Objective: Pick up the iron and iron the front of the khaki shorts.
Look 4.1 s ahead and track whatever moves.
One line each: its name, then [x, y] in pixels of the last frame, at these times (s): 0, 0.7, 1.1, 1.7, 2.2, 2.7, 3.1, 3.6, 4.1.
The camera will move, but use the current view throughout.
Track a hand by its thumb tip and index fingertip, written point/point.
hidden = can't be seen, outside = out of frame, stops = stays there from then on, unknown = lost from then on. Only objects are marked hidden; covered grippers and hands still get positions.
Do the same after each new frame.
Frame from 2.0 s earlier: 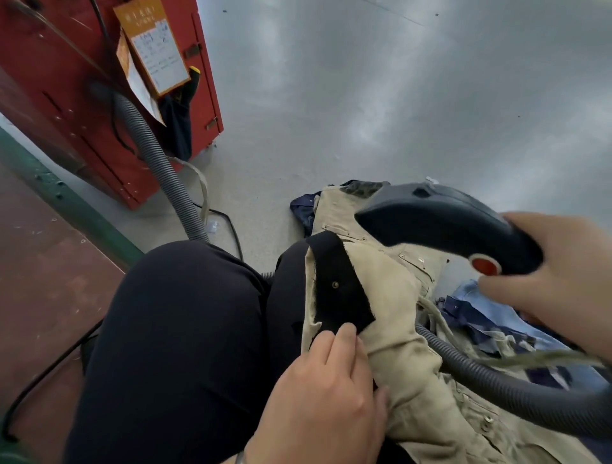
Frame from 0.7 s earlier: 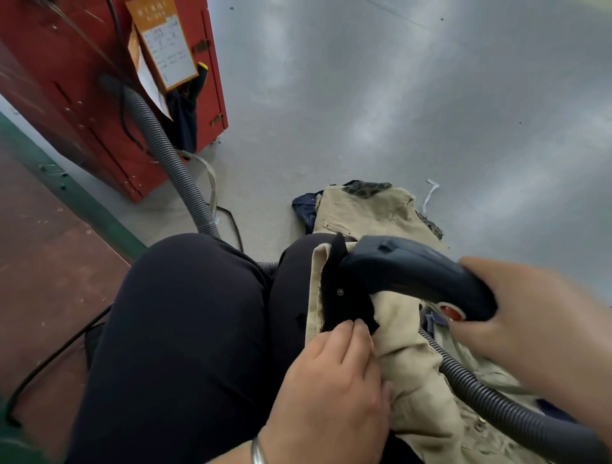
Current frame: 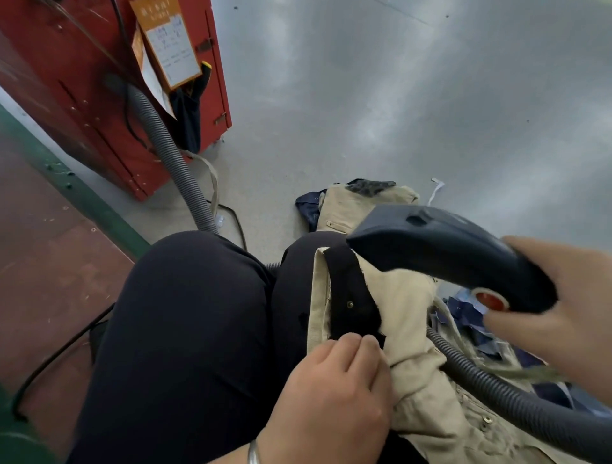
black handheld iron with red button and hose: [451, 249] [429, 188] [426, 273] [435, 208] [393, 239] [431, 228] [394, 234] [437, 255] [395, 208]
khaki shorts with black patches: [402, 359] [390, 352] [398, 363] [386, 352] [390, 357] [385, 352] [386, 360] stops
left hand: [372, 375]/[366, 361] [374, 360]/[365, 335] [345, 338]/[349, 327] [337, 333]/[348, 314] [336, 337]/[344, 325] [333, 322]/[343, 302] [332, 327]/[345, 327] [337, 338]/[348, 319] [361, 346]/[349, 327]
right hand: [485, 318]/[480, 283] [437, 238]/[453, 225] [445, 320]/[461, 307] [467, 270]/[461, 239] [421, 274]/[426, 265] [459, 289]/[464, 271] [416, 270]/[428, 265] [462, 313]/[461, 286] [415, 241]/[423, 234]

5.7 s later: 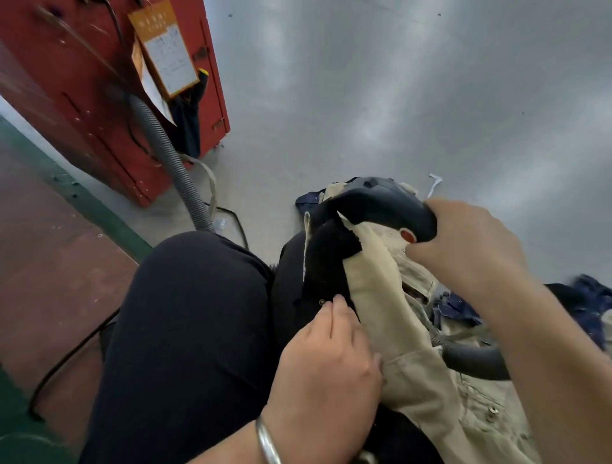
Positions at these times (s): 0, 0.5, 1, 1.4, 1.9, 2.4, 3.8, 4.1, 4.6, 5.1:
black handheld iron with red button and hose: [384, 204] [431, 192] [443, 188] [438, 183] [487, 228] [477, 277] [349, 209] [409, 156] [404, 249] [464, 197]
khaki shorts with black patches: [390, 344] [378, 358] [362, 377] [282, 341] [283, 333] [274, 351] [271, 357] [268, 358] [266, 358] [261, 351]
right hand: [407, 240]/[413, 230] [444, 236]/[451, 223] [456, 234]/[467, 223] [452, 232]/[463, 221] [512, 293]/[503, 261] [510, 337]/[501, 303] [376, 236]/[383, 223] [451, 203]/[431, 178] [443, 282]/[425, 262] [509, 244]/[482, 214]

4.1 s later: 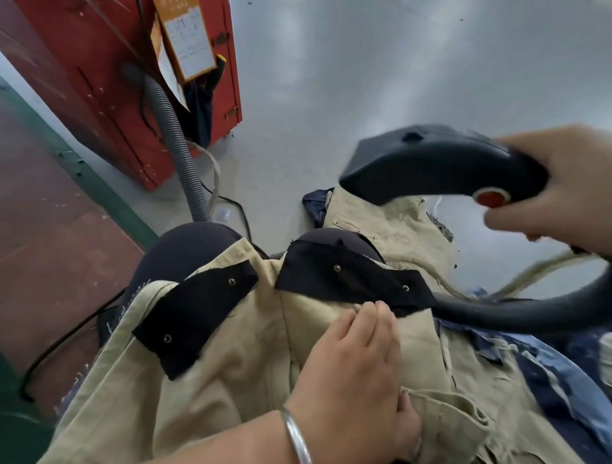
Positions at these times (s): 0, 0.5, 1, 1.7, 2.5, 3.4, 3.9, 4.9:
black handheld iron with red button and hose: [442, 165] [424, 260] [493, 211] [397, 205] [409, 235] [392, 219] [463, 279] [421, 250]
left hand: [397, 405]/[375, 336] [395, 405]/[369, 346] [394, 402]/[373, 322] [402, 399]/[374, 324] [401, 399]/[374, 325] [399, 403]/[373, 333] [398, 406]/[377, 337] [398, 406]/[392, 341]
right hand: [484, 217]/[462, 189] [463, 297]/[444, 275] [539, 264]/[510, 231] [423, 246]/[425, 231] [440, 269]/[437, 250] [424, 251]/[427, 235] [507, 321]/[489, 293] [444, 290]/[448, 271]

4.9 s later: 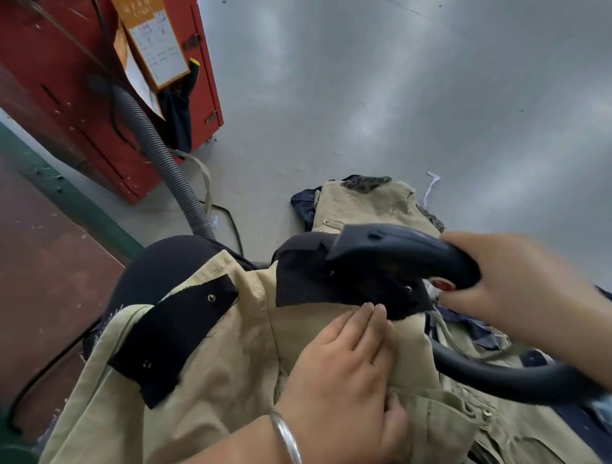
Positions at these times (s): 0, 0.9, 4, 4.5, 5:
black handheld iron with red button and hose: [404, 253] [430, 266] [337, 203] [412, 262] [360, 144]
left hand: [390, 415]/[382, 346] [391, 409]/[379, 343] [406, 423]/[362, 345] [405, 407]/[373, 356] [409, 427]/[377, 362]
right hand: [429, 293]/[432, 273] [460, 311]/[448, 282] [367, 220]/[375, 206] [468, 301]/[442, 261] [405, 180]/[405, 163]

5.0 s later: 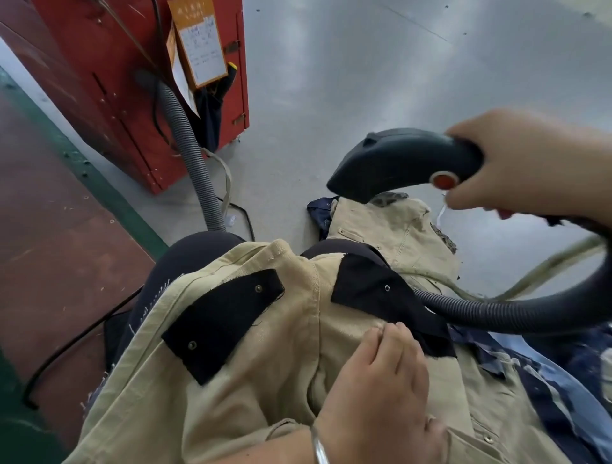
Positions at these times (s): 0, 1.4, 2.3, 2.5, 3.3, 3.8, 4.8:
black handheld iron with red button and hose: [406, 161] [453, 265] [377, 246] [399, 193] [511, 374] [542, 322] [533, 346]
khaki shorts with black patches: [287, 359] [289, 354] [291, 358] [288, 362] [290, 359] [290, 359] [297, 348]
left hand: [429, 439]/[396, 373] [431, 413]/[397, 348] [432, 420]/[395, 354] [431, 419]/[396, 349] [430, 418]/[402, 355] [431, 418]/[405, 360] [419, 405]/[383, 351]
right hand: [447, 198]/[449, 182] [491, 306]/[467, 281] [395, 266]/[415, 251] [422, 230]/[442, 216] [527, 431]/[539, 411] [546, 374]/[562, 357] [551, 401]/[557, 383]

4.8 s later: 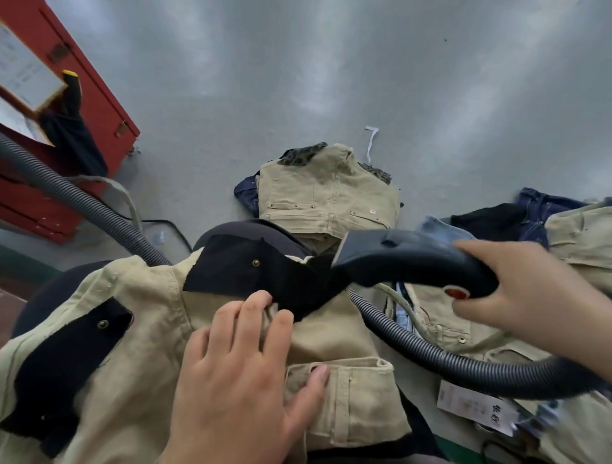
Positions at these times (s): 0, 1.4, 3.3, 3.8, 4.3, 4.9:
black handheld iron with red button and hose: [416, 260] hidden hidden hidden hidden [229, 241]
khaki shorts with black patches: [167, 364] hidden hidden hidden hidden [227, 351]

